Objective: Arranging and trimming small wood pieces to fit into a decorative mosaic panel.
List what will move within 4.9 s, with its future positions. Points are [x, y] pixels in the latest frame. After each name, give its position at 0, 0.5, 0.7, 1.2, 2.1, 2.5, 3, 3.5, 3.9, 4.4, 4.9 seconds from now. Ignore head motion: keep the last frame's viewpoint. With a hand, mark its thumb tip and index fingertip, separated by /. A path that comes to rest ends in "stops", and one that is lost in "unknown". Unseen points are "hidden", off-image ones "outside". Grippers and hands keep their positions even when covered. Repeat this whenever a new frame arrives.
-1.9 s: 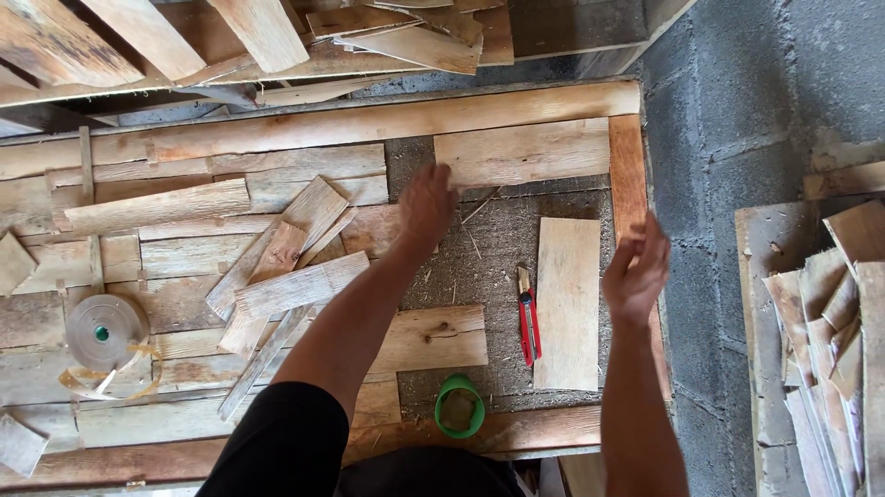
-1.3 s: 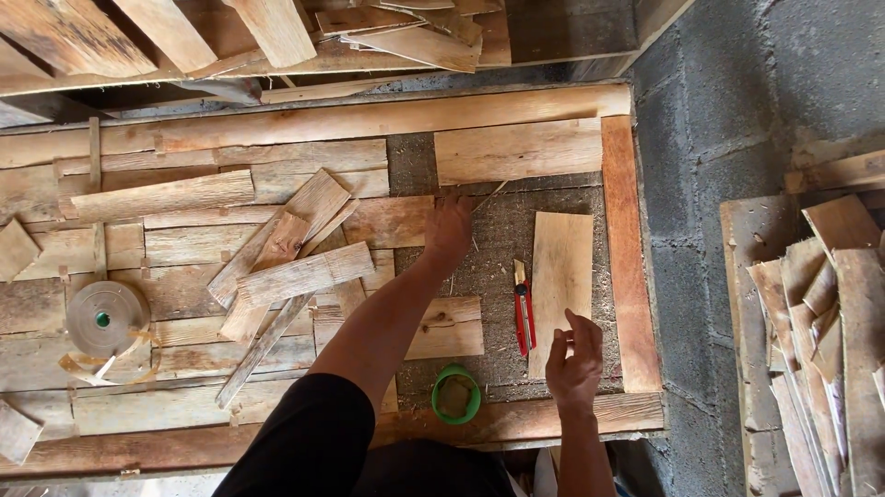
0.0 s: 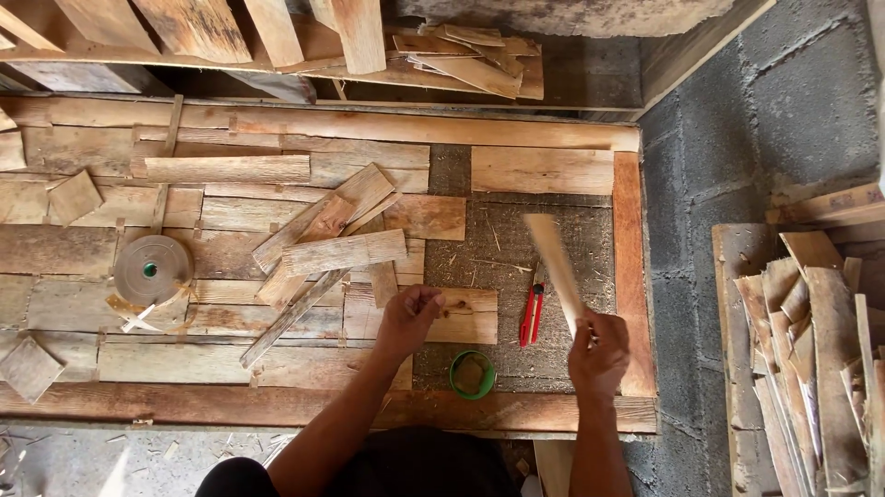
wide rectangular light wood veneer piece: [557, 276] [482, 281] [436, 256] [379, 234] [289, 264] [283, 296] [324, 291] [468, 273] [508, 256] [498, 261] [496, 262]
red utility knife: [532, 306] [532, 306] [532, 306] [528, 305] [512, 239] [503, 213] [513, 212] [568, 263] [607, 259] [600, 258] [597, 260]
left hand: [440, 298]/[438, 301] [400, 292]/[400, 284] [362, 290]/[357, 283] [311, 283]/[302, 276] [221, 335]/[213, 330] [218, 370]/[209, 363] [252, 353]/[245, 345] [386, 285]/[385, 271] [396, 293]/[406, 279] [403, 300]/[412, 278] [404, 302]/[415, 279]
right hand: [582, 320]/[584, 310] [536, 324]/[543, 303] [530, 327]/[554, 304] [525, 327]/[539, 323] [498, 265]/[501, 264] [485, 240]/[492, 239] [494, 244]/[498, 240] [547, 277]/[550, 270] [578, 270]/[584, 265] [571, 265]/[575, 259] [566, 268]/[571, 264]

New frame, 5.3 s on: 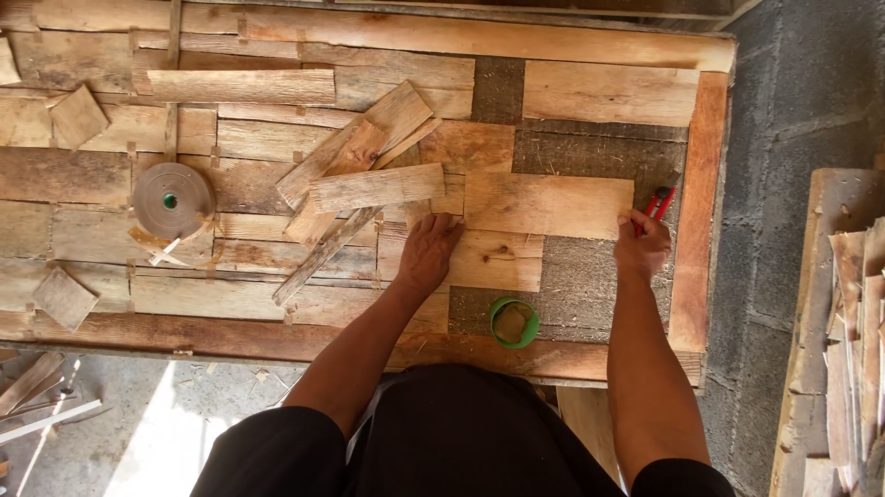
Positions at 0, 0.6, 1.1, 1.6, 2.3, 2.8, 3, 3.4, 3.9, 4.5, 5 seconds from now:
red utility knife: [658, 206] [659, 209] [658, 208] [658, 206] [505, 188] [496, 168] [494, 169] [496, 167] [493, 166] [494, 175] [588, 182]
left hand: [443, 243]/[460, 219] [440, 241]/[459, 224] [451, 239]/[457, 232] [457, 236]/[468, 218] [458, 231]/[476, 201] [457, 223]/[476, 193] [457, 222]/[477, 192] [455, 221]/[476, 192] [454, 222]/[474, 193] [460, 218]/[450, 197] [467, 227]/[453, 224]
right hand: [622, 216]/[631, 213] [625, 220]/[632, 216] [625, 219]/[633, 215] [630, 220]/[632, 216] [528, 198]/[515, 183] [524, 176]/[507, 164] [525, 174]/[508, 163] [527, 170]/[510, 162] [532, 174]/[511, 165] [529, 184]/[509, 172] [591, 194]/[588, 191]

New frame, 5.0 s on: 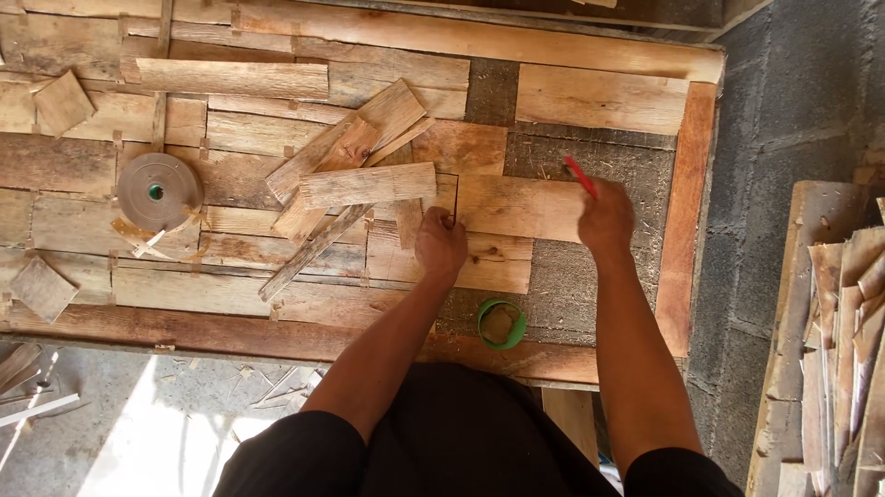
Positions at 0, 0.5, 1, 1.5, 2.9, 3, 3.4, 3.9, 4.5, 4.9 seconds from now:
wide rectangular light wood veneer piece: [536, 208] [543, 219] [572, 246] [583, 225] [592, 225] [598, 226] [682, 277] [634, 260] [582, 235] [585, 228]
red utility knife: [582, 179] [640, 214] [614, 338] [588, 314] [607, 294] [610, 295] [698, 333] [646, 291] [610, 256] [620, 221]
left hand: [463, 221]/[449, 217] [465, 216]/[455, 209] [555, 220]/[559, 185] [540, 283]/[558, 261] [553, 265]/[542, 249] [562, 269]/[557, 256] [603, 243]/[624, 240] [636, 218]/[664, 219] [550, 283]/[568, 262] [545, 283]/[563, 261]
right hand: [585, 191]/[582, 188] [623, 228]/[627, 219] [580, 329]/[592, 332] [558, 303]/[566, 303] [591, 299]/[588, 293] [594, 301]/[591, 294] [703, 312]/[703, 306] [624, 286]/[626, 290] [588, 257]/[592, 262] [609, 237]/[641, 208]

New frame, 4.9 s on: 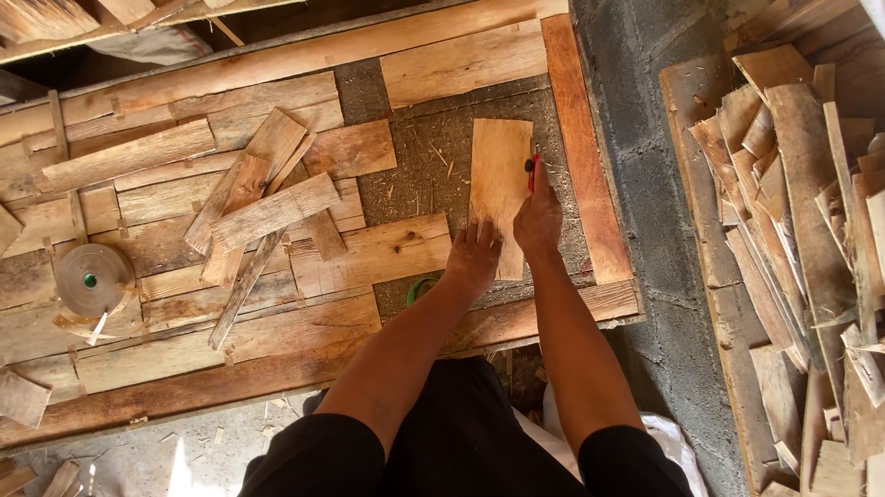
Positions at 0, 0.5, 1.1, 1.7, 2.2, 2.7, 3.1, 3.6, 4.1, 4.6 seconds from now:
red utility knife: [534, 175] [533, 155] [533, 150] [533, 150] [532, 160] [532, 176] [533, 182] [531, 191] [530, 207] [530, 218]
right hand: [531, 194]/[547, 156] [533, 175]/[544, 135] [535, 184]/[545, 131] [537, 186]/[543, 134] [534, 200]/[544, 146] [532, 215]/[544, 161] [532, 221]/[544, 169] [532, 228]/[543, 182] [529, 239]/[541, 198] [531, 253]/[540, 214]

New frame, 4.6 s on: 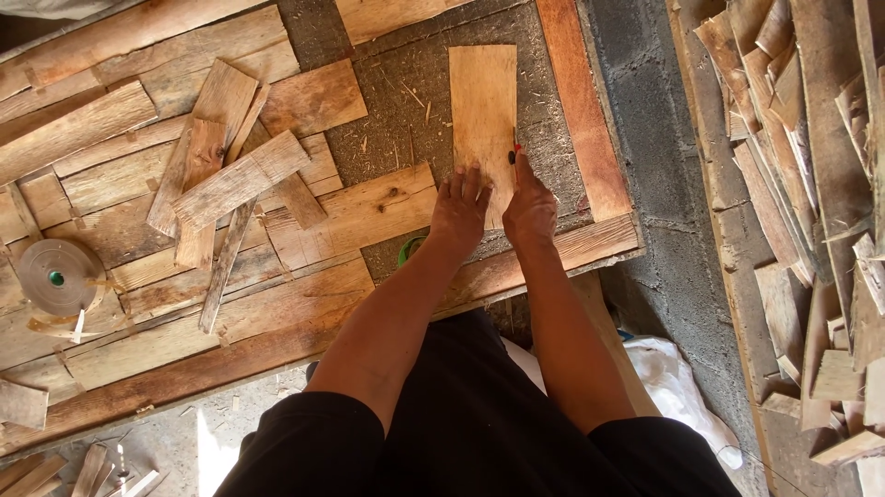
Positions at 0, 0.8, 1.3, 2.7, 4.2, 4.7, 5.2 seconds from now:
red utility knife: [517, 157] [521, 228] [529, 137] [516, 77] [526, 184] [526, 163] [521, 168]
right hand: [522, 195]/[527, 151] [529, 274]/[534, 221] [526, 155]/[538, 117] [521, 100]/[531, 55] [534, 231]/[537, 178] [527, 199]/[540, 155] [523, 205]/[534, 161]

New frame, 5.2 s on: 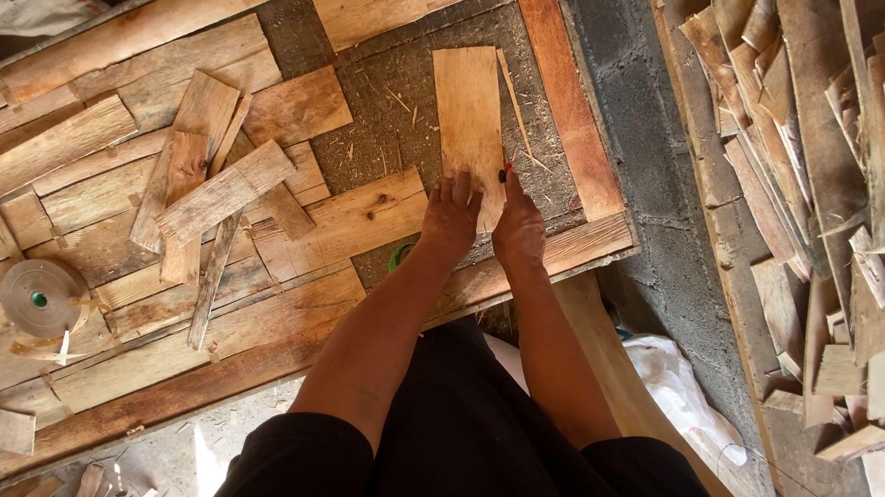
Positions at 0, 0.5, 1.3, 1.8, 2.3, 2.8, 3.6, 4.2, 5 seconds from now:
red utility knife: [506, 175] [505, 197] [510, 237] [516, 265] [563, 149] [563, 126] [553, 156] [551, 167] [550, 188]
long thin wood sliver: [514, 102] [514, 102] [514, 102] [514, 102] [514, 102] [515, 110] [510, 137] [373, 136] hidden
left hand: [464, 220]/[479, 182] [465, 224]/[481, 186] [468, 222]/[480, 187] [471, 222]/[482, 187] [461, 221]/[485, 185] [467, 219]/[484, 186] [475, 219]/[486, 186] [418, 183]/[430, 183] [287, 431]/[292, 463]
right hand: [510, 212]/[518, 167] [511, 244]/[517, 189] [514, 281]/[518, 231] [518, 306]/[524, 257] [535, 174]/[538, 172] [548, 165]/[559, 153] [524, 187]/[537, 185] [521, 202]/[529, 187] [485, 213]/[511, 188]

